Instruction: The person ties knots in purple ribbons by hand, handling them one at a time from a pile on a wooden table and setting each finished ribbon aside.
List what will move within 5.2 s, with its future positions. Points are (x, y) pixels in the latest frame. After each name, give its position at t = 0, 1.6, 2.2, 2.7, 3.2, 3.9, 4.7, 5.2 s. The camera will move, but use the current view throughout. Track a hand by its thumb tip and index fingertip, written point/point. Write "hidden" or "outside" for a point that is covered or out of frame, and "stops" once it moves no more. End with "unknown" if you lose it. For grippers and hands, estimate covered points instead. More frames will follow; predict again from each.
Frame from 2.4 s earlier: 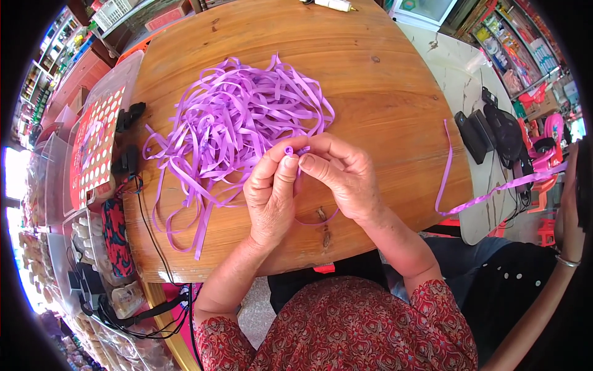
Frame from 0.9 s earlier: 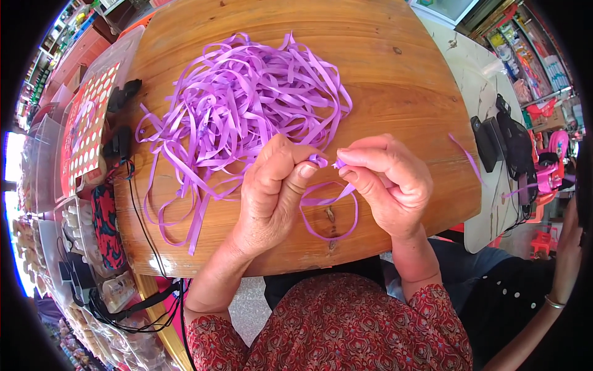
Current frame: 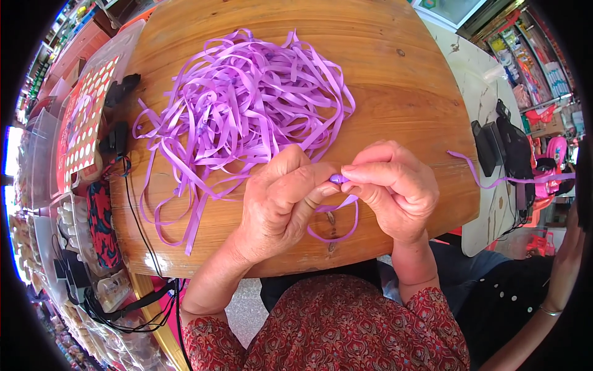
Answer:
purple ribbon with clasps: (335, 206) (340, 212) (340, 219) (343, 220) (343, 216) (339, 220) (350, 221) (339, 229)
left hand: (335, 186)/(334, 173) (340, 204)/(340, 189) (344, 207)/(344, 194) (345, 210)/(345, 196) (347, 208)/(343, 195) (346, 213)/(345, 203) (354, 223)/(347, 214) (348, 215)/(342, 205)
right hand: (347, 182)/(351, 171) (350, 217)/(352, 188) (351, 217)/(354, 195) (356, 217)/(358, 197) (351, 216)/(354, 193) (346, 221)/(351, 196) (344, 233)/(364, 205) (337, 221)/(353, 221)

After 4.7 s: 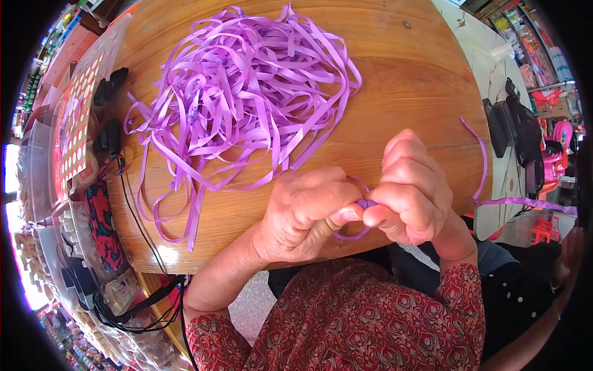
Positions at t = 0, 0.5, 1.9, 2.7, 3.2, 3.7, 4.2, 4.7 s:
purple ribbon with clasps: (361, 211) (350, 220) (347, 196) (357, 197) (357, 198) (369, 221) (373, 250) (353, 212)
left hand: (366, 213)/(358, 203) (359, 205)/(352, 194) (351, 191)/(342, 176) (360, 200)/(352, 185) (361, 205)/(350, 188) (357, 229)/(350, 214) (356, 237)/(358, 220) (349, 180)/(343, 176)
right hand: (356, 226)/(377, 193) (347, 213)/(364, 210) (354, 192)/(356, 169) (361, 192)/(365, 170) (361, 204)/(365, 179) (368, 241)/(373, 218) (380, 224)/(382, 243) (360, 198)/(355, 173)

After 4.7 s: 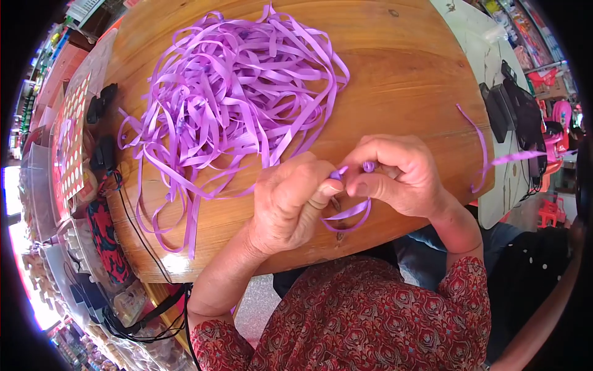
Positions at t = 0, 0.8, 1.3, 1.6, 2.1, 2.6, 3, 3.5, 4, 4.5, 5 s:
purple ribbon with clasps: (348, 212) (316, 159) (145, 223) (131, 232) (145, 182) (184, 155) (154, 169) stops
purple ribbon with clasps: hidden hidden hidden hidden hidden (209, 28) outside hidden (296, 57) (321, 79) (328, 94)
pile of purple ribbons: (236, 93) (236, 93) (236, 93) (243, 78) (297, 37) (286, 56) stops
left hand: (340, 181)/(333, 177) (218, 145)/(255, 152) (48, 283)/(50, 269) (53, 287)/(53, 273) (54, 196)/(59, 185) (137, 136)/(126, 131) (128, 118)/(116, 89) (161, 99)/(181, 92) (144, 124)/(129, 108) (277, 80)/(284, 35) (277, 95)/(303, 79)
right hand: (352, 199)/(347, 173) (299, 204)/(269, 129) (230, 195)/(218, 174) (170, 185)/(152, 170) (240, 98)/(237, 88) (222, 23)/(220, 23) unknown

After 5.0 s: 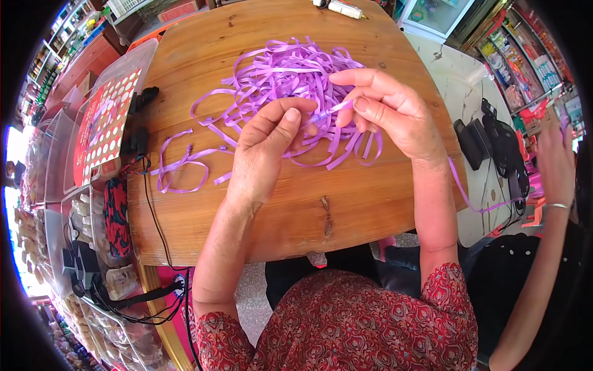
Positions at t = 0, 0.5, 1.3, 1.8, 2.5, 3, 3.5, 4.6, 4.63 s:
purple ribbon with clasps: (324, 114) (309, 121) (341, 137) (348, 144) (345, 153) (341, 140) (338, 143) stops
left hand: (297, 112)/(312, 106) (241, 128)/(232, 110) (339, 136)/(337, 121) (337, 149)/(338, 146) (335, 149)/(335, 148) (339, 153)/(340, 142) (337, 151)/(337, 144) (335, 151)/(335, 149) (335, 151)/(335, 148)
right hand: (359, 101)/(335, 82) (374, 124)/(369, 116) (351, 142)/(352, 132) (383, 127)/(384, 116) (358, 159)/(358, 150) (350, 150)/(345, 136) stops

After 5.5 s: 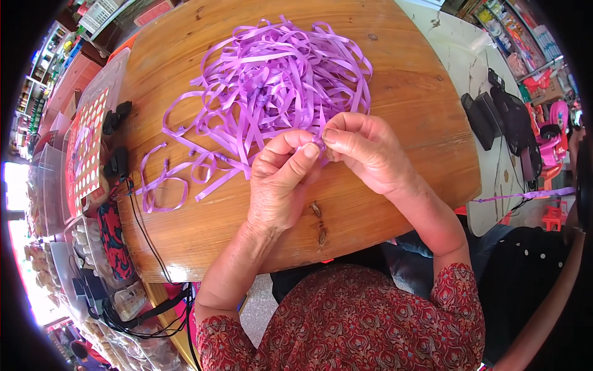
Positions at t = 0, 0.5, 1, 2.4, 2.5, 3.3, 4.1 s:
purple ribbon with clasps: (320, 143) (315, 142) (317, 149) (332, 144) (332, 144) (323, 148) (320, 145)
left hand: (311, 149)/(311, 140) (306, 150)/(308, 142) (309, 151)/(313, 148) (320, 156)/(319, 148) (320, 157)/(319, 149) (321, 158)/(319, 151) (308, 150)/(305, 143)
right hand: (330, 136)/(326, 139) (327, 142)/(329, 134) (330, 150)/(328, 145) (350, 138)/(344, 130) (351, 136)/(345, 129) (331, 164)/(328, 144) (336, 152)/(337, 131)

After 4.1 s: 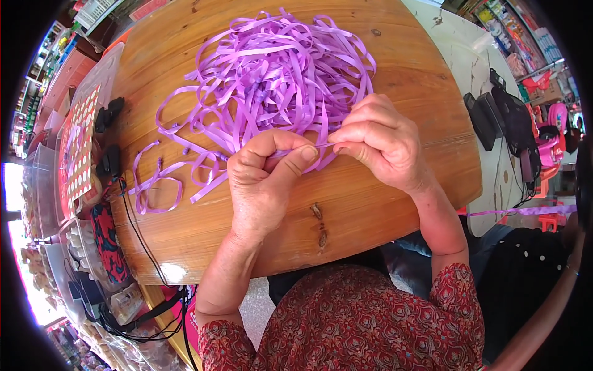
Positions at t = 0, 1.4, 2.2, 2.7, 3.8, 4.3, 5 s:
purple ribbon with clasps: (322, 146) (264, 172) (345, 154) (301, 119) (327, 142) (317, 141) (332, 153)
left hand: (310, 151)/(307, 144) (148, 146)/(154, 128) (315, 138)/(302, 110) (233, 123)/(228, 121) (311, 145)/(307, 136) (277, 129)/(279, 117) (325, 154)/(323, 155)
right hand: (339, 153)/(341, 131) (304, 214)/(289, 190) (348, 146)/(333, 115) (362, 132)/(358, 121) (349, 147)/(347, 136) (348, 154)/(344, 145) (346, 155)/(347, 144)

